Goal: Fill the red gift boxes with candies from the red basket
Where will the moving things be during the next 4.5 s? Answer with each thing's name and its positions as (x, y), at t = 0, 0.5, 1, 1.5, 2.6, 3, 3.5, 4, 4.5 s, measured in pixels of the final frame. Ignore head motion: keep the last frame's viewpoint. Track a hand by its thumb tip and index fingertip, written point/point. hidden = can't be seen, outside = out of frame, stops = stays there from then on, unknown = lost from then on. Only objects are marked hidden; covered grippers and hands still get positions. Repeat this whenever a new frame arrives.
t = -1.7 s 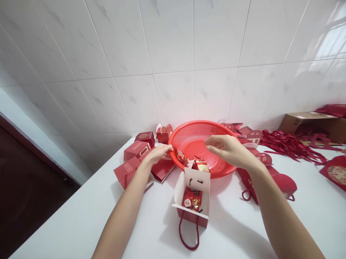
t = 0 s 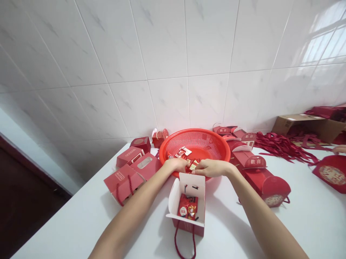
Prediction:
small red wrapped candy: hidden hidden (192, 164) (194, 153) (197, 219) stops
gold candy packet with red edges: (194, 165) (193, 168) (196, 164) (199, 169) (199, 169) (199, 169) (199, 167) stops
left hand: (185, 177)/(188, 174) (188, 178)/(186, 178) (189, 167)/(185, 167) (195, 151)/(188, 156) (191, 179)/(194, 179) (190, 180)/(191, 180) (189, 181)/(194, 181) (183, 174)/(183, 171) (182, 174)/(183, 173)
right hand: (192, 172)/(203, 178) (192, 174)/(202, 181) (193, 172)/(203, 176) (197, 152)/(199, 154) (186, 166)/(198, 172) (198, 159)/(201, 164) (200, 174)/(200, 174) (198, 164)/(201, 163) (198, 165)/(198, 165)

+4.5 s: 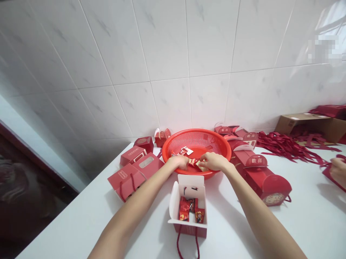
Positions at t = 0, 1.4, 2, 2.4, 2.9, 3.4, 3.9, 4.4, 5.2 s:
left hand: (184, 173)/(185, 171) (181, 164)/(182, 163) (176, 171)/(180, 171) (184, 161)/(189, 157) (184, 167)/(183, 162) (187, 161)/(185, 157) (186, 157)/(186, 156) (186, 158)/(185, 157) (189, 162)/(194, 160)
right hand: (199, 164)/(200, 164) (198, 149)/(202, 150) (198, 151)/(200, 152) (200, 151)/(202, 152) stops

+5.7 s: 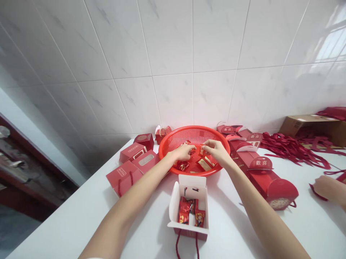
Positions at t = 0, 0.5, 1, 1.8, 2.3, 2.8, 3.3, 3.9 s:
open red gift box with cord handles: (191, 211) (191, 211) (191, 211) (197, 206) (195, 209) (193, 202) stops
left hand: (187, 156)/(196, 153) (188, 149)/(198, 143) (188, 154)/(194, 154) (189, 181)/(180, 181) (189, 182)/(174, 181) (188, 169)/(187, 171) (182, 159)/(188, 152) (181, 163)/(187, 161)
right hand: (201, 146)/(204, 149) (202, 145)/(204, 148) (198, 147)/(201, 150) (198, 150)/(200, 153) (197, 151)/(200, 154) (198, 150)/(200, 153) (197, 152)/(199, 155) (197, 154)/(198, 157)

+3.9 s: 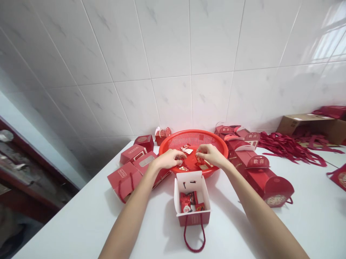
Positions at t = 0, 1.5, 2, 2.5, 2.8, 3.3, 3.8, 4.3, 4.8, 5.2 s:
white and red candy packet: (187, 150) (187, 150) (191, 147) (189, 147) (188, 146) (194, 142) (191, 155) (192, 164) stops
left hand: (181, 163)/(186, 161) (177, 164)/(180, 163) (190, 155)/(193, 153) unknown
right hand: (196, 154)/(197, 157) (198, 155)/(198, 158) (198, 155)/(197, 158) (198, 154)/(198, 157) (198, 153)/(197, 156) (197, 143)/(198, 144) (198, 148)/(196, 147) (199, 148)/(197, 149) (198, 149)/(196, 150) (200, 147)/(197, 147)

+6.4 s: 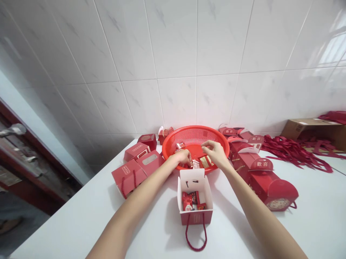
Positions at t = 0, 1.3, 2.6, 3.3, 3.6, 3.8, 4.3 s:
dark red and gold wrapped candy: (189, 162) (200, 143) (192, 145) stops
left hand: (190, 167)/(190, 165) (201, 148)/(199, 147) (185, 134)/(186, 144) (189, 138)/(192, 144) (197, 147)/(197, 147) (195, 143)/(195, 148) (196, 141)/(195, 146)
right hand: (203, 148)/(201, 148) (202, 138)/(205, 145) (197, 142)/(199, 151) (196, 146)/(207, 157) (197, 149)/(203, 159) (196, 149)/(205, 159) (194, 154)/(200, 159)

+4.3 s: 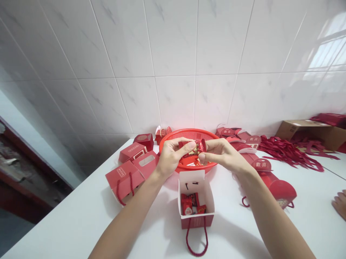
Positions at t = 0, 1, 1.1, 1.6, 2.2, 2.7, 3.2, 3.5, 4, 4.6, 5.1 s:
dark red and gold wrapped candy: (195, 148) (195, 149) (195, 149) (198, 153) (198, 146) (197, 142) (197, 143) (200, 147) (199, 145) (198, 148) (197, 152)
left hand: (198, 142)/(197, 147) (199, 143)/(197, 151) (199, 143)/(196, 151) (202, 148)/(200, 153) (202, 148)/(203, 149) (199, 146)/(200, 155) (199, 146)/(197, 160) (201, 150)/(195, 165) (203, 152)/(197, 162) (204, 158)/(200, 162) (205, 154)/(204, 150)
right hand: (197, 156)/(202, 161) (197, 155)/(203, 163) (198, 156)/(203, 163) (201, 146)/(205, 153) (205, 139)/(208, 146) (205, 144)/(208, 155) (203, 151)/(207, 159) (205, 156)/(210, 164) (203, 153)/(211, 162) (203, 156)/(208, 164) (201, 160)/(206, 166)

